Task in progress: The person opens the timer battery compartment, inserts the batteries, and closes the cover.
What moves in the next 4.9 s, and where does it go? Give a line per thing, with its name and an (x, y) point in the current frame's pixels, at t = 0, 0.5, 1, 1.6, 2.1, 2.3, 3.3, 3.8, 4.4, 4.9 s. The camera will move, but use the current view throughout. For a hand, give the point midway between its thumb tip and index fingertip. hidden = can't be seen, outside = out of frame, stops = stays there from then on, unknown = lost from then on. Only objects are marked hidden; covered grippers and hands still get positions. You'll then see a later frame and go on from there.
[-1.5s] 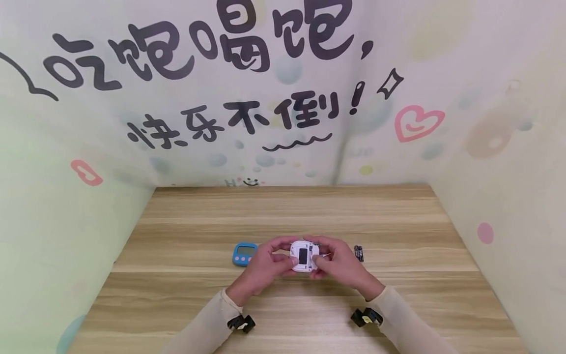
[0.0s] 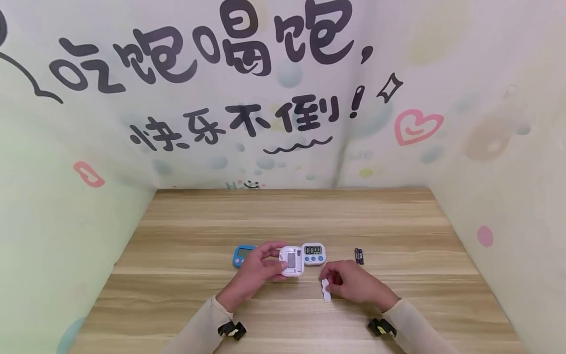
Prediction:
black AAA battery: (356, 256) (356, 256) (356, 256) (356, 256) (357, 256) (357, 256) (346, 249) (324, 249) (307, 258) (303, 257)
right hand: (323, 285) (325, 280) (343, 256) (354, 252) (356, 256) (357, 257) (343, 251) (325, 249) (306, 260) (303, 263)

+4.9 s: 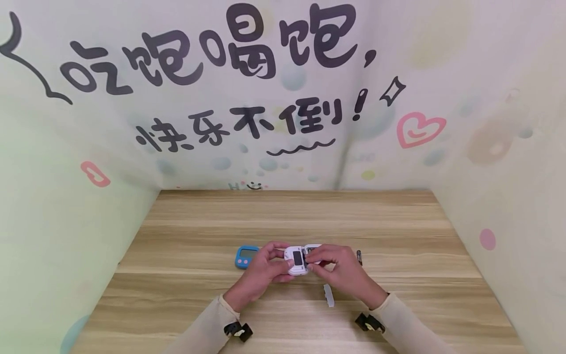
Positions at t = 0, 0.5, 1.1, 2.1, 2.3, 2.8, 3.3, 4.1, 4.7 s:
white digital timer: (297, 260) (298, 262) (301, 271) (293, 269) (291, 268) (291, 270) (293, 271) (302, 274) (303, 275)
white battery cover: (329, 296) (329, 296) (329, 296) (329, 296) (329, 296) (329, 295) (328, 285) (318, 271) (312, 275)
black AAA battery: (306, 258) (306, 260) (309, 272) (300, 269) (299, 269) (299, 271) (301, 271) (311, 274) hidden
left hand: (291, 255) (292, 258) (295, 263) (287, 262) (286, 262) (287, 263) (287, 265) (297, 269) (296, 269)
right hand: (305, 264) (303, 260) (304, 265) (321, 280) (324, 286) (325, 297) (325, 282) (316, 266) (310, 271)

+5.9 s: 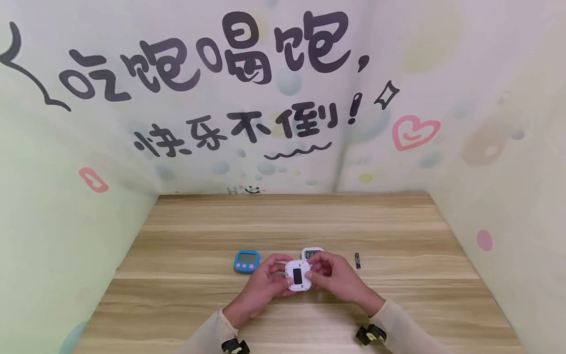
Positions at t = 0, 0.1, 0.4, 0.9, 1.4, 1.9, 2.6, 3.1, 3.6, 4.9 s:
white digital timer: (298, 275) (296, 270) (299, 265) (298, 261) (291, 259) (283, 256) (282, 258) (282, 258) (280, 259) hidden
left hand: (292, 269) (289, 266) (290, 264) (291, 260) (285, 260) (281, 256) (278, 258) (276, 256) (257, 252) (245, 259)
right hand: (305, 272) (304, 273) (305, 270) (303, 267) (294, 260) (287, 256) (285, 259) (284, 259) (271, 254) (255, 259)

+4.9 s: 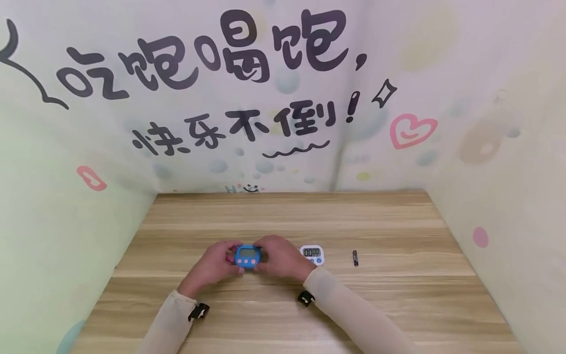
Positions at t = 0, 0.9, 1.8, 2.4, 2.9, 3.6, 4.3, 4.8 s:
blue digital timer: (247, 257) (272, 256) (288, 245) (293, 247) (297, 249) (300, 264) (291, 259) (289, 258)
blue battery cover: hidden hidden hidden (299, 248) (303, 252) (306, 267) (303, 300) (300, 326)
left hand: (243, 257) (267, 258) (281, 246) (285, 245) (290, 250) (294, 261) (287, 257) (285, 256)
right hand: (254, 257) (278, 254) (293, 253) (296, 260) (300, 248) (300, 262) (302, 260) (306, 262)

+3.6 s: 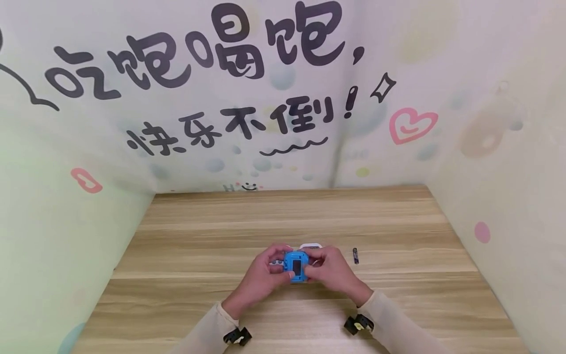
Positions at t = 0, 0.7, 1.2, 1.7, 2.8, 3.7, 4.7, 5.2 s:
black AAA battery: (356, 255) (356, 255) (356, 255) hidden (355, 254) (341, 252) (303, 263) (297, 265)
blue digital timer: (296, 266) (289, 261) (286, 261) (285, 261) (284, 264) (283, 266) (290, 266) (289, 265)
blue battery cover: (305, 266) (302, 300) (299, 326) stops
left hand: (293, 261) (286, 257) stops
right hand: (299, 261) (301, 260) (305, 262) (328, 253) (350, 255) (339, 254) (300, 266) (294, 267)

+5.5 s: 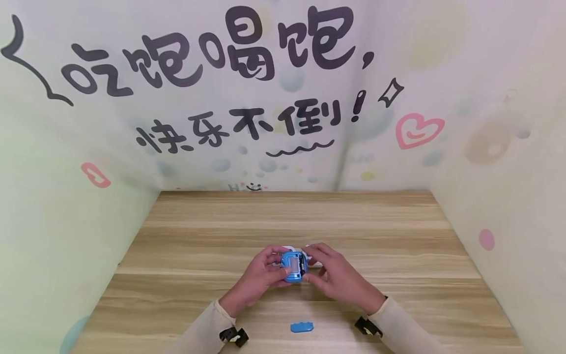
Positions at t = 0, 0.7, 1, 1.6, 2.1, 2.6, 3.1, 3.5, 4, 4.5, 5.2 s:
black AAA battery: (302, 265) (304, 270) (303, 270) (287, 258) (284, 257) (286, 260) (287, 262) (292, 265) (295, 267) (299, 263) hidden
blue digital timer: (294, 265) (296, 272) (295, 271) (279, 259) (276, 258) (278, 261) (279, 263) (284, 265) (288, 267) (291, 264) (293, 266)
blue battery cover: (302, 326) (302, 326) (302, 326) (302, 326) (299, 327) (305, 310) (307, 283) (313, 270) (314, 260) (306, 262) (303, 266)
left hand: (289, 260) (292, 264) (291, 264) (275, 253) (272, 252) (274, 255) (275, 257) (279, 259) (284, 260) stops
right hand: (300, 263) (299, 269) (298, 270) (302, 282) (301, 317) (306, 309) (305, 286) (308, 273) (304, 259) stops

